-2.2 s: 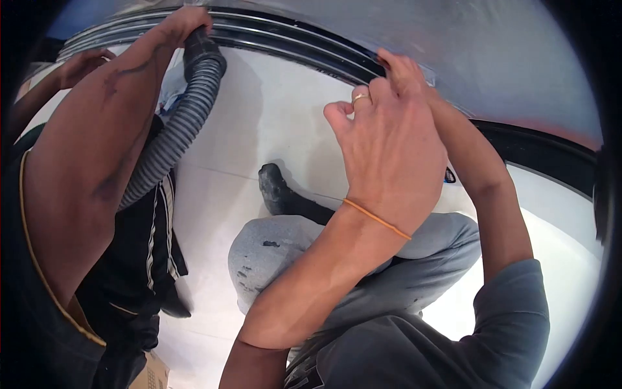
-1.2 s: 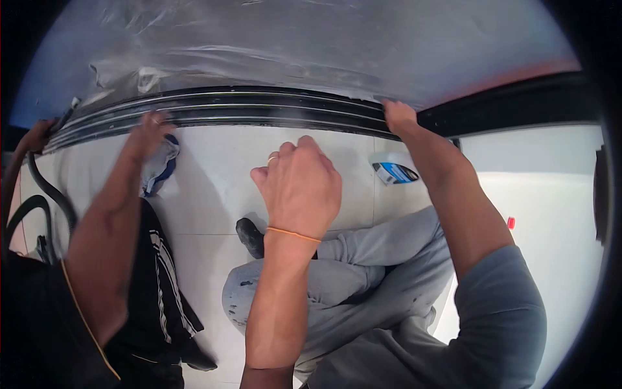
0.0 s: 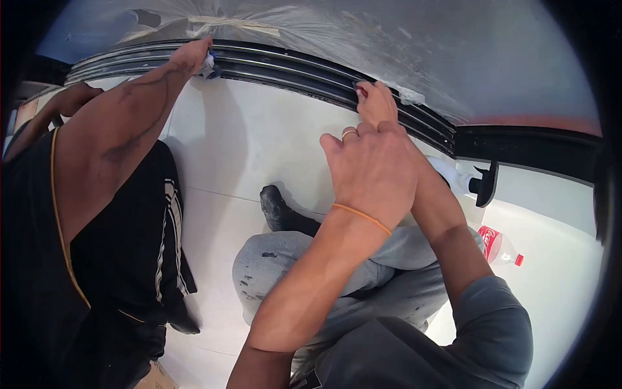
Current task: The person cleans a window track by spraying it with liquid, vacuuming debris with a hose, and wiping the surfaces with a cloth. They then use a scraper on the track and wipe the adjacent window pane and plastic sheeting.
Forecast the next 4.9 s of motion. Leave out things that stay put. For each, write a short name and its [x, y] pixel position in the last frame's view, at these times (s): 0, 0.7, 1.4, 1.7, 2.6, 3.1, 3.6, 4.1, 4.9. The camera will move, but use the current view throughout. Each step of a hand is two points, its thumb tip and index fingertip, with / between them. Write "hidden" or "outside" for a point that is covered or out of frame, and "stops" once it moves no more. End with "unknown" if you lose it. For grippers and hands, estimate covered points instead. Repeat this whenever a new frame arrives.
grey cloth bunched with red and blue scraper: [360, 91] [297, 59] [293, 61] [296, 61] [293, 59] [277, 57] [292, 63] [286, 63] [294, 64]
left hand: [392, 150]/[378, 144] [384, 150]/[374, 139] [385, 142]/[373, 123] [381, 134]/[371, 121] [397, 129]/[384, 119] [406, 137]/[391, 123] [389, 124]/[375, 107] [386, 127]/[371, 112] [385, 122]/[366, 112]
right hand: [357, 93]/[354, 83] [306, 68]/[294, 56] [304, 63]/[289, 55] [307, 65]/[293, 58] [302, 64]/[290, 57] [287, 62]/[274, 52] [301, 64]/[285, 54] [298, 66]/[282, 56] [294, 71]/[291, 56]

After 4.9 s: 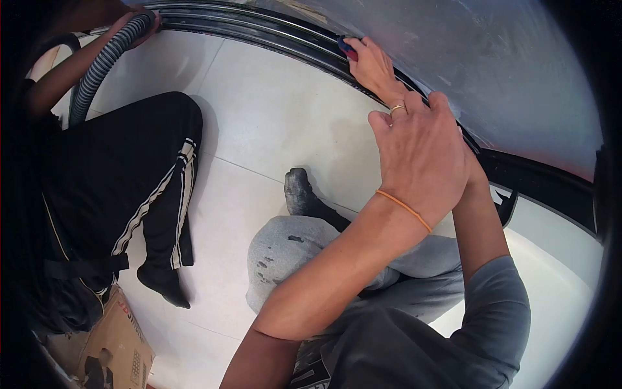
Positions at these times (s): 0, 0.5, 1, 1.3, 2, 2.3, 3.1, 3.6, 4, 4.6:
grey cloth bunched with red and blue scraper: [347, 48] [342, 41] [338, 43] [338, 43] [338, 42] [338, 45] [337, 43] [336, 43] [328, 42] [436, 143]
left hand: [450, 133]/[433, 117] [454, 133]/[434, 110] [447, 146]/[433, 118] [457, 151]/[442, 127] [461, 155]/[445, 133] [459, 156]/[444, 135] [458, 148]/[444, 130] [459, 150]/[444, 130] [452, 141]/[435, 121] [461, 153]/[420, 138]
right hand: [347, 54]/[346, 39] [343, 33]/[348, 34] [338, 38]/[347, 35] [338, 38]/[346, 37] [338, 37]/[347, 37] [341, 39]/[350, 40] [343, 36]/[348, 38] [341, 39]/[347, 39] [331, 37]/[343, 40] [443, 129]/[430, 124]

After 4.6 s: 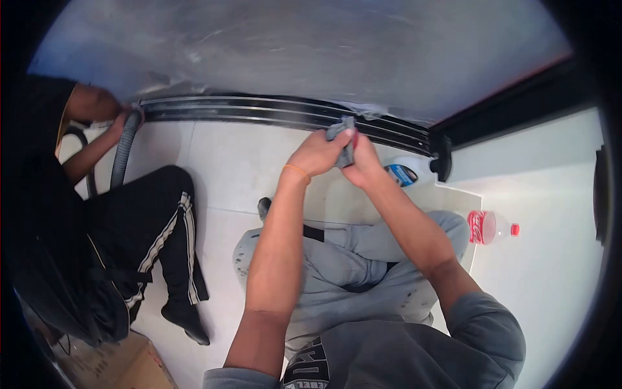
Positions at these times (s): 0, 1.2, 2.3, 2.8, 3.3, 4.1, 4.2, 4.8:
grey cloth bunched with red and blue scraper: [343, 139] [340, 121] [344, 124] [348, 124] [307, 108] [315, 114] [314, 113] [267, 102]
adhesive remover spray bottle: [412, 170] [415, 172] [418, 172] [420, 171] [438, 169] [442, 165] [443, 164] [433, 167]
left hand: [353, 134]/[332, 142] [327, 113]/[333, 107] [332, 115]/[339, 113] [337, 116]/[341, 112] [299, 103]/[300, 96] [310, 108]/[310, 101] [308, 108]/[309, 102] [259, 101]/[256, 92]
right hand: [347, 127]/[335, 128] [415, 162]/[425, 145] [414, 163]/[419, 158] [414, 164]/[420, 158] [415, 171]/[432, 148] [418, 167]/[433, 147] [418, 166]/[434, 148] [417, 162]/[430, 142]

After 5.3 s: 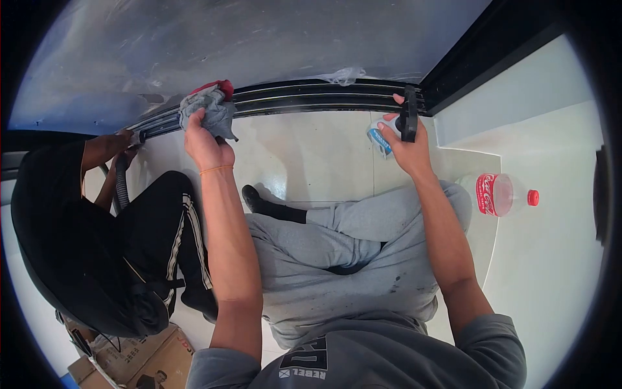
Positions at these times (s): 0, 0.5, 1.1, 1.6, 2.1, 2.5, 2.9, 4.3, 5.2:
grey cloth bunched with red and blue scraper: [209, 109] [176, 123] [186, 118] [185, 117] [184, 116] [181, 116] [183, 117] [92, 225] [174, 140]
adhesive remover spray bottle: [392, 130] [389, 132] [388, 134] [385, 135] [386, 135] [384, 136] [385, 136] [317, 84] [362, 70]
left hand: [199, 110]/[200, 101] [173, 122]/[168, 127] [183, 116]/[176, 120] [185, 113]/[177, 117] [185, 113]/[177, 117] [184, 114]/[179, 119] [190, 116]/[183, 123] [76, 233]/[76, 201] [172, 136]/[174, 134]
right hand: [381, 127]/[396, 97] [380, 127]/[392, 99] [379, 128]/[390, 103] [381, 126]/[389, 101] [381, 126]/[389, 101] [382, 126]/[389, 101] [383, 129]/[384, 108] [266, 38]/outside [331, 60]/[328, 36]

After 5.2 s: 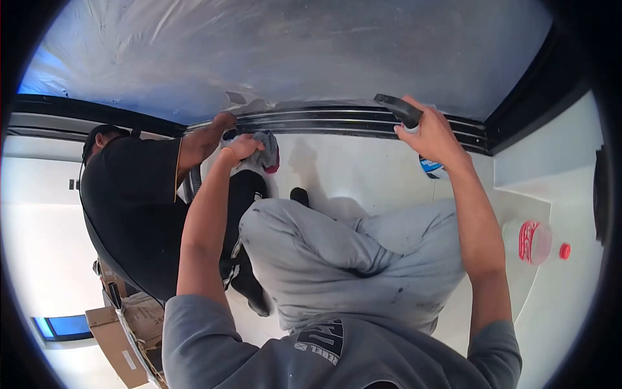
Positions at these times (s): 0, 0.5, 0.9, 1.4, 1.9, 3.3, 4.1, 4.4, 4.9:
grey cloth bunched with red and blue scraper: [260, 151] [257, 139] [260, 143] [262, 143] [261, 142] [330, 122] [309, 125] [327, 129] [322, 128]
adhesive remover spray bottle: [423, 141] [356, 158] [317, 148] [310, 145] [309, 144] [402, 163] [397, 163] stops
left hand: [260, 149]/[261, 145] [261, 142]/[254, 146] [267, 149]/[260, 150] [271, 146]/[261, 150] [269, 142]/[261, 149] [323, 124]/[325, 118] [332, 128]/[334, 123] [318, 138]/[326, 126] [313, 131]/[317, 122]
right hand: [401, 131]/[402, 106] [324, 143]/[330, 132] [283, 131]/[297, 129] [276, 127]/[289, 118] [278, 128]/[289, 119] [397, 155]/[401, 147] [390, 154]/[395, 147] stops

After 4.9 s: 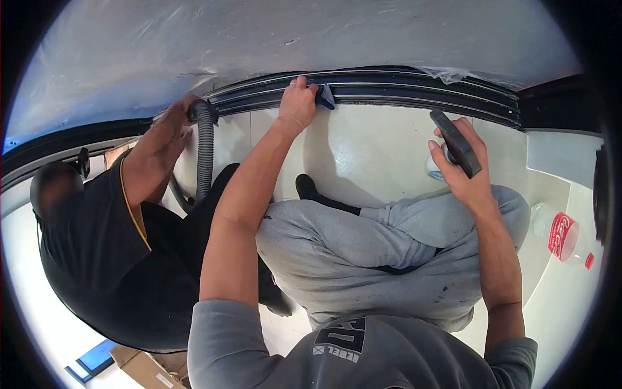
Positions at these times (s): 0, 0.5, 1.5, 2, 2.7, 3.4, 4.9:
grey cloth bunched with red and blue scraper: [323, 96] [234, 99] [260, 97] [405, 90] [253, 99] [330, 81] [251, 89]
left hand: [312, 102]/[314, 89] [248, 101]/[246, 101] [254, 102]/[249, 93] [396, 101]/[393, 89] [246, 101]/[246, 97] [322, 80]/[325, 70] [239, 92]/[242, 87]

